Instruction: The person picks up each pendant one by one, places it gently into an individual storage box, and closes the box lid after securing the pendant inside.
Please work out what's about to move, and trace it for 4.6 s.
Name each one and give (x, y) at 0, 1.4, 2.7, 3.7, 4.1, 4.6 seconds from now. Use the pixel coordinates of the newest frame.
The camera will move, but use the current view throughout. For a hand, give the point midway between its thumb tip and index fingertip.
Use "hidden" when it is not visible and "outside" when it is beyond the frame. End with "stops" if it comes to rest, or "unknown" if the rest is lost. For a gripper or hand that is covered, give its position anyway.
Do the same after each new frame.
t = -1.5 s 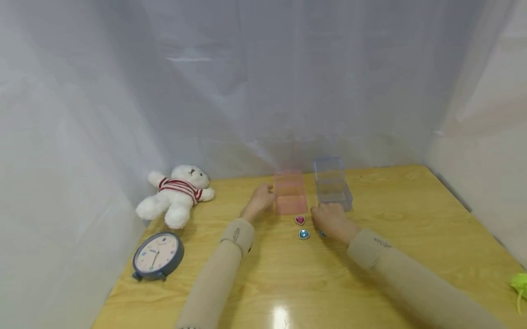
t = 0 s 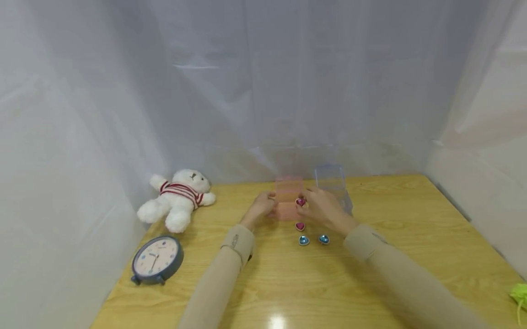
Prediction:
pink heart pendant: (301, 201) (287, 192) (283, 206) stops
right hand: (291, 201) (275, 195) (295, 220) (291, 227) (294, 227) (288, 215)

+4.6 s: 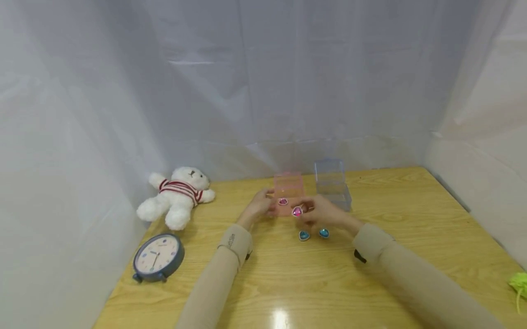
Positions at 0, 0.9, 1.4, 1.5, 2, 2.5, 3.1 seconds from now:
pink heart pendant: (297, 212) (303, 188) (299, 185) (298, 184) (292, 190) (291, 201) (291, 201)
right hand: (288, 211) (294, 187) (292, 186) (292, 186) (285, 191) (286, 188) unknown

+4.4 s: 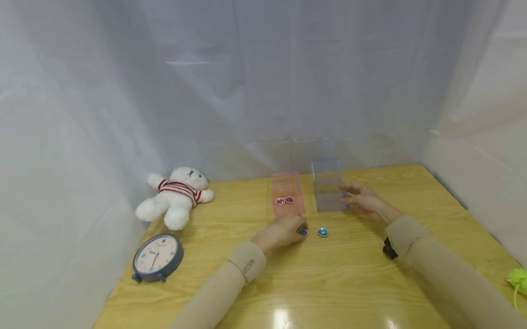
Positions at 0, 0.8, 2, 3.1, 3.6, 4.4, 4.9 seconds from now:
blue heart pendant: (302, 232) (306, 207) (314, 189) (317, 208) stops
left hand: (298, 232) (302, 208) (309, 188) (306, 179) (316, 219) (318, 231) (317, 226)

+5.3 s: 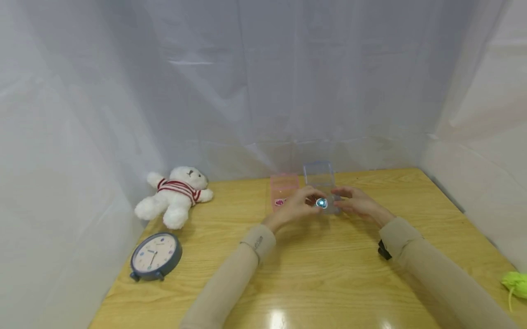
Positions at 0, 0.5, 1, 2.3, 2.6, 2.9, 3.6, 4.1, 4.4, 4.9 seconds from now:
blue heart pendant: (322, 203) (323, 184) (323, 187) (331, 207) (331, 207) (331, 207) (331, 207) (331, 207) (331, 207) hidden
left hand: (315, 202) (316, 184) (318, 186) (299, 167) (300, 167) (302, 171) (309, 191) (303, 179) (274, 170) (261, 180)
right hand: (324, 195) (324, 195) (324, 194) (328, 167) (326, 167) (327, 170) (323, 188) (323, 178) (300, 168) (284, 173)

